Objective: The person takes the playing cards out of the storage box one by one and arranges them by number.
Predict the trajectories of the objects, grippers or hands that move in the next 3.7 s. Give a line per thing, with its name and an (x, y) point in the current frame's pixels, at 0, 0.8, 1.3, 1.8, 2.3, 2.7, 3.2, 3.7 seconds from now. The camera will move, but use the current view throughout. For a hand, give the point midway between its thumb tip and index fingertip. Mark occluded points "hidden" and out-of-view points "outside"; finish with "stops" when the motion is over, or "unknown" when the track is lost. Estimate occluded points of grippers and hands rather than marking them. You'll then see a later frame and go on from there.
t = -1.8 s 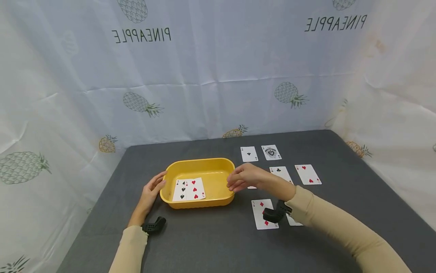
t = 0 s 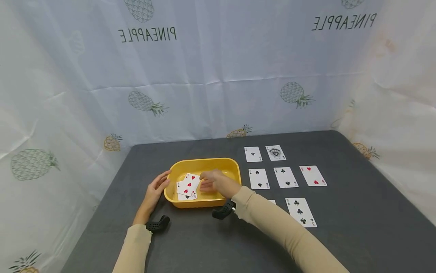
three of hearts playing card: (189, 185) (185, 184) (184, 182) (184, 179) (192, 177) (202, 175) (224, 173) (250, 176)
right hand: (199, 181) (195, 179) (189, 182) (190, 180) (199, 178) (211, 176) (234, 173) (259, 176)

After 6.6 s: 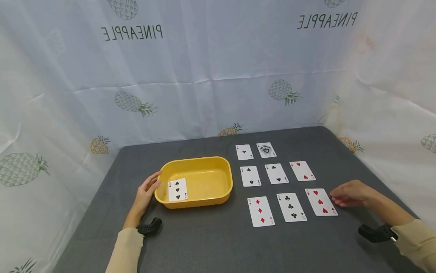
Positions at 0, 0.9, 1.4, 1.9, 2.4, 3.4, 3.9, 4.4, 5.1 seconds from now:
right hand: (332, 198) (276, 182) (242, 182) (211, 186) (194, 188) (184, 189) (182, 188) (182, 188) (178, 187)

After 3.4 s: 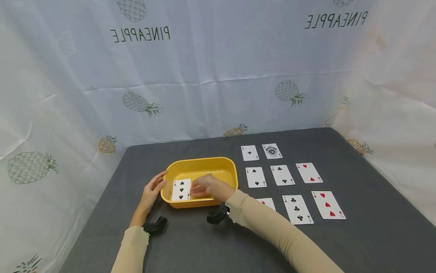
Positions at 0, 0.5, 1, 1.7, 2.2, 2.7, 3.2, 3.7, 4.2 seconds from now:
three of spades playing card: (181, 190) (180, 190) (180, 189) (179, 187) (185, 181) (199, 177) (219, 172) (241, 175) hidden
right hand: (189, 189) (187, 188) (187, 188) (184, 187) (193, 183) (209, 180) (228, 172) (251, 173) unknown

